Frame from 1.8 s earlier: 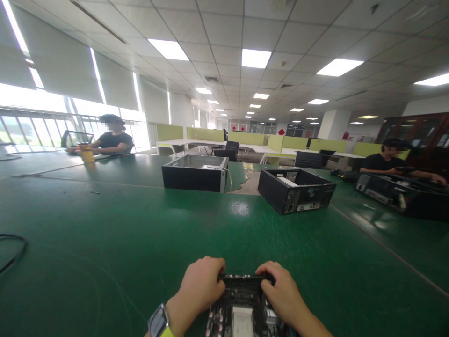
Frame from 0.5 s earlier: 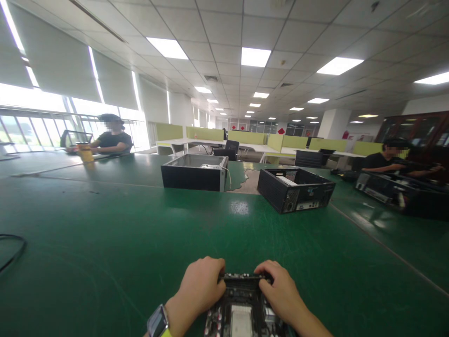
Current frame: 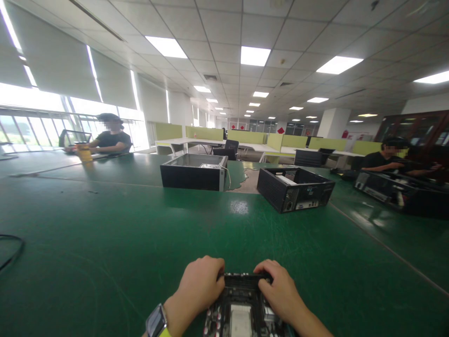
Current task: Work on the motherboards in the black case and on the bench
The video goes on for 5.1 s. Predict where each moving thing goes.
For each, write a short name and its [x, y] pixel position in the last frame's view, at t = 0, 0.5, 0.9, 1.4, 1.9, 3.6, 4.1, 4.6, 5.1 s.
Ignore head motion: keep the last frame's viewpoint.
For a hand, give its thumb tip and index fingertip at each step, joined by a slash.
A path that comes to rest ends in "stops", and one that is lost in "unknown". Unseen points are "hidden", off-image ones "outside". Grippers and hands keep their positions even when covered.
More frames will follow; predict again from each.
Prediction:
black motherboard with silver CPU: [250, 313] [250, 312] [249, 312] [249, 313] [250, 313] hidden hidden [125, 239] [120, 244]
right hand: [265, 282]/[256, 278] [264, 281]/[256, 276] [265, 282]/[256, 277] [265, 283]/[257, 280] [264, 282]/[258, 282] [262, 256]/[267, 238] [279, 187]/[289, 184] [282, 188]/[292, 187] [285, 195]/[288, 193]

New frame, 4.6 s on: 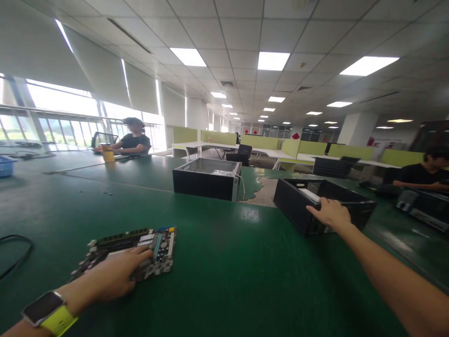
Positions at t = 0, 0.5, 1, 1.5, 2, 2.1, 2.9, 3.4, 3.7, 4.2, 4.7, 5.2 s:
black motherboard with silver CPU: [128, 256] [121, 262] stops
black computer case with teal fan: [321, 205] [340, 207] [328, 209] [329, 211] [387, 290] outside outside outside outside outside outside outside
left hand: [133, 277]/[157, 257] [293, 257]/[290, 236] [274, 253]/[271, 242] [278, 255]/[274, 246] [357, 266]/[348, 268] [364, 313]/[345, 313] [282, 334]/[280, 326] outside/[276, 321] outside/[279, 326] outside/[282, 335] outside/[270, 328] outside
right hand: [309, 206]/[321, 204] [317, 217]/[318, 213] [329, 233]/[334, 228] [321, 207]/[330, 217] [349, 274]/[377, 296] [369, 327]/outside [323, 327]/[307, 302] [319, 312]/[307, 297] [325, 319]/[310, 299] [330, 331]/[310, 294] outside outside

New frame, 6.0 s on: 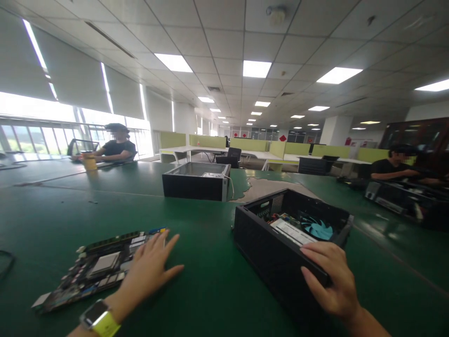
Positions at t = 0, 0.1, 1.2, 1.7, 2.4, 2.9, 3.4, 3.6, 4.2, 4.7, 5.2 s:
black motherboard with silver CPU: [111, 265] [112, 263] [275, 309] [276, 316] stops
black computer case with teal fan: [291, 240] [288, 230] [286, 198] stops
left hand: [180, 267]/[178, 237] [161, 263]/[155, 243] outside [244, 273]/[247, 270] [242, 274]/[245, 274] stops
right hand: [308, 268]/[305, 253] [304, 250]/[301, 237] [272, 278]/[271, 260] [281, 278]/[278, 275] stops

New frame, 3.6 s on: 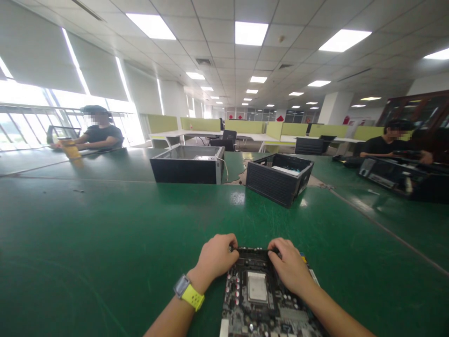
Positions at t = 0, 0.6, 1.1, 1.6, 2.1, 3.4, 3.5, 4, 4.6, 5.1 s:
black motherboard with silver CPU: [267, 290] [267, 290] [266, 290] [267, 290] [266, 291] [267, 290] [267, 290] [267, 291] [267, 288] [252, 276]
left hand: [232, 253]/[235, 251] [232, 253]/[237, 253] [233, 253]/[238, 252] [232, 253]/[237, 253] [233, 254]/[237, 252] [233, 252]/[238, 252] [233, 252]/[238, 252] [247, 259]/[248, 252] [297, 320]/[290, 318] [268, 303]/[263, 300]
right hand: [273, 253]/[270, 254] [273, 253]/[270, 254] [272, 253]/[269, 254] [272, 253]/[268, 254] [272, 254]/[268, 255] [273, 253]/[268, 255] [273, 253]/[268, 255] [273, 254]/[268, 252] [268, 247]/[268, 249] [282, 208]/[286, 198]

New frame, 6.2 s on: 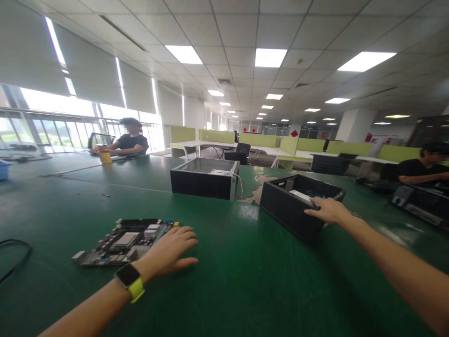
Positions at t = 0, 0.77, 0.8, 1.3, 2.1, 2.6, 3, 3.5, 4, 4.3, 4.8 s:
black computer case with teal fan: [301, 205] outside outside outside stops
left hand: [197, 259]/[200, 245] outside outside outside [265, 325]/[266, 316] [264, 325]/[268, 321] [268, 331]/[264, 331] outside/[272, 329] outside/[273, 324] outside/[274, 325] outside/[275, 322]
right hand: [306, 211]/[311, 201] [367, 322]/[361, 336] [356, 315]/[352, 326] [296, 307]/[289, 302] [300, 303]/[292, 291] [305, 319]/[298, 303] [307, 319]/[295, 299] [311, 326]/[293, 294] [305, 323]/[295, 296] stops

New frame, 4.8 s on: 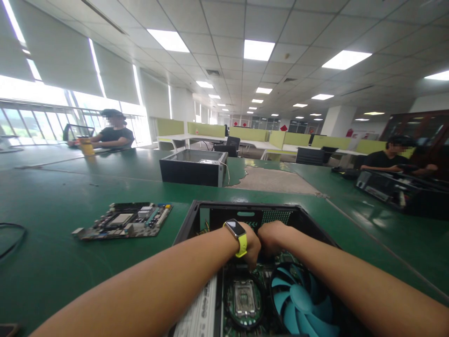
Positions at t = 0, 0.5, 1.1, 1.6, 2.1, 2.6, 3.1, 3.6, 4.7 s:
left hand: [247, 279]/[249, 266] [248, 279]/[249, 266] [251, 277]/[250, 266] [249, 277]/[250, 267] [249, 279]/[249, 266] [249, 276]/[249, 266] [250, 280]/[248, 267] [251, 279]/[249, 267] [252, 271]/[252, 257]
right hand: [272, 262]/[266, 249] [271, 263]/[266, 249] [266, 264]/[266, 247] stops

